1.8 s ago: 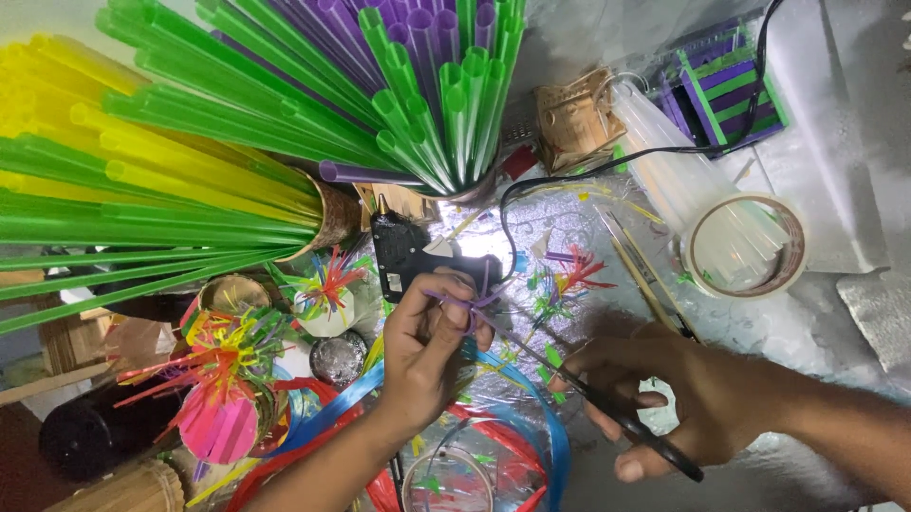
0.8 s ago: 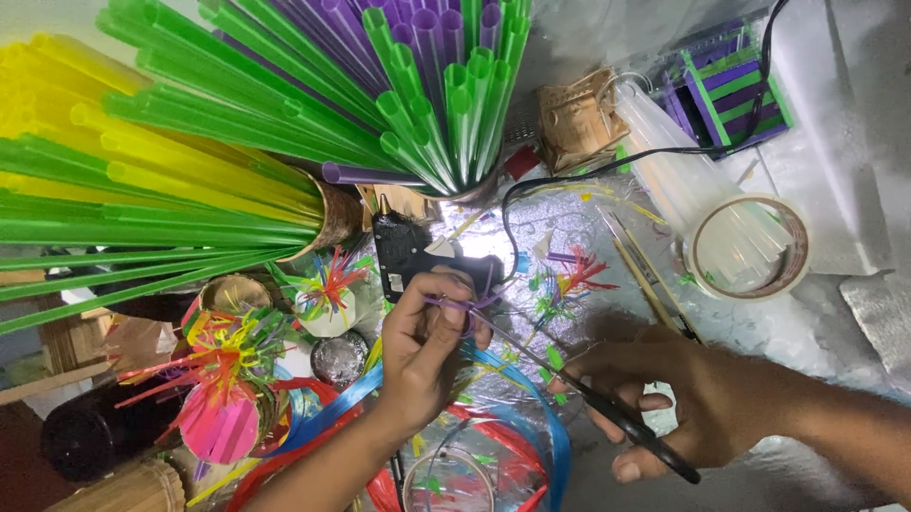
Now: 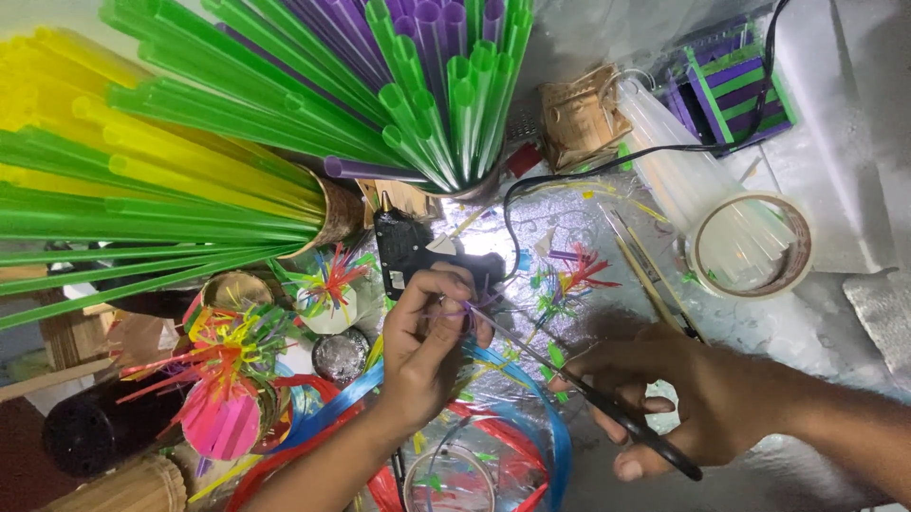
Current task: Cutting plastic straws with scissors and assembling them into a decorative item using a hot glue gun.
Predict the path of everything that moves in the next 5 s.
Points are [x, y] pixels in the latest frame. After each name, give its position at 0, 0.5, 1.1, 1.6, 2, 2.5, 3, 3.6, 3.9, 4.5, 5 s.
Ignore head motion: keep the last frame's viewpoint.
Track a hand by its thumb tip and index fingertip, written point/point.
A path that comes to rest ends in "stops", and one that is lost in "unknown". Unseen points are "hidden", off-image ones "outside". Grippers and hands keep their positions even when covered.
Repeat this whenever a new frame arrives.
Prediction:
purple straw flower piece: [468, 307] [471, 309] [470, 309] [473, 313] [473, 313] [472, 315] [477, 317] [479, 318] stops
left hand: [460, 308]/[466, 303] [463, 311]/[469, 306] [460, 309]/[469, 307] [466, 312]/[473, 310] [465, 312]/[474, 310] [460, 310]/[473, 307] [465, 315]/[476, 313] [469, 315]/[478, 314] [468, 316]/[478, 315] [472, 321]/[480, 319] [475, 320]/[482, 318]

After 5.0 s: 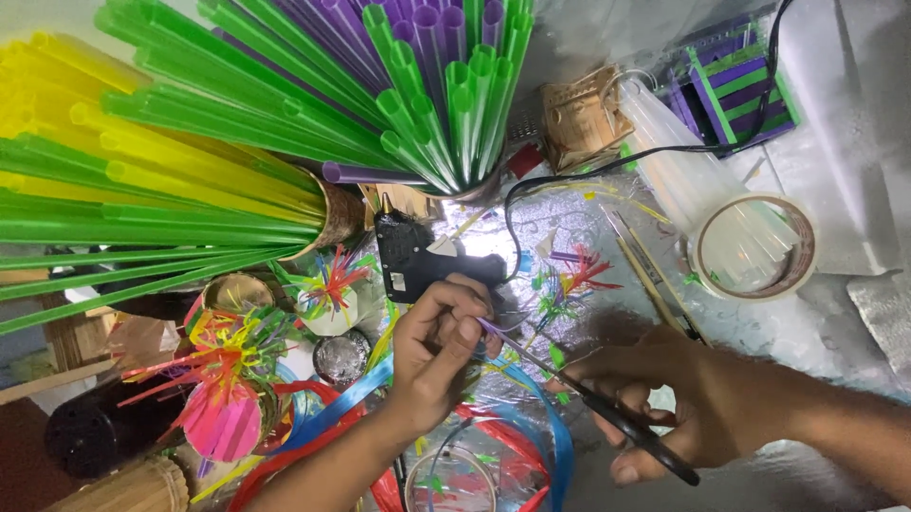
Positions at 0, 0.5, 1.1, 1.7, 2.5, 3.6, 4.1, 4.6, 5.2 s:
black-handled scissors: [582, 390] [585, 391] [584, 390] [584, 391] [583, 393] [614, 404] [602, 404] [604, 406] [612, 403]
purple straw flower piece: [484, 324] [486, 324] [493, 326] [495, 327] [499, 330] [461, 305] [459, 305] [465, 299] [482, 297]
left hand: [475, 322]/[483, 320] [476, 323]/[482, 321] [483, 325]/[490, 321] [485, 326]/[493, 322] [490, 328]/[500, 323] [451, 308]/[453, 307] [449, 309]/[452, 304] [453, 307]/[460, 301] [468, 294]/[483, 284]
right hand: [611, 476]/[558, 382] [613, 474]/[551, 383] [610, 474]/[552, 372] [611, 476]/[556, 382] [606, 475]/[554, 373] [664, 493]/[568, 401] [640, 491]/[565, 411] [646, 494]/[586, 418] [648, 492]/[578, 412]

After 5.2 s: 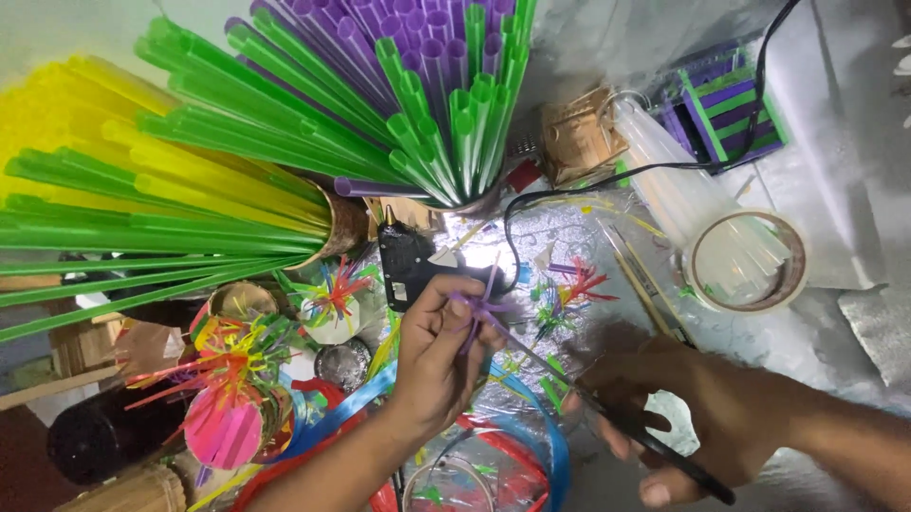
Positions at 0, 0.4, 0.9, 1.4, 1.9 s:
right hand: [642, 500]/[574, 421] [634, 494]/[558, 403] [631, 491]/[562, 408] [627, 488]/[564, 400] [624, 490]/[567, 401]

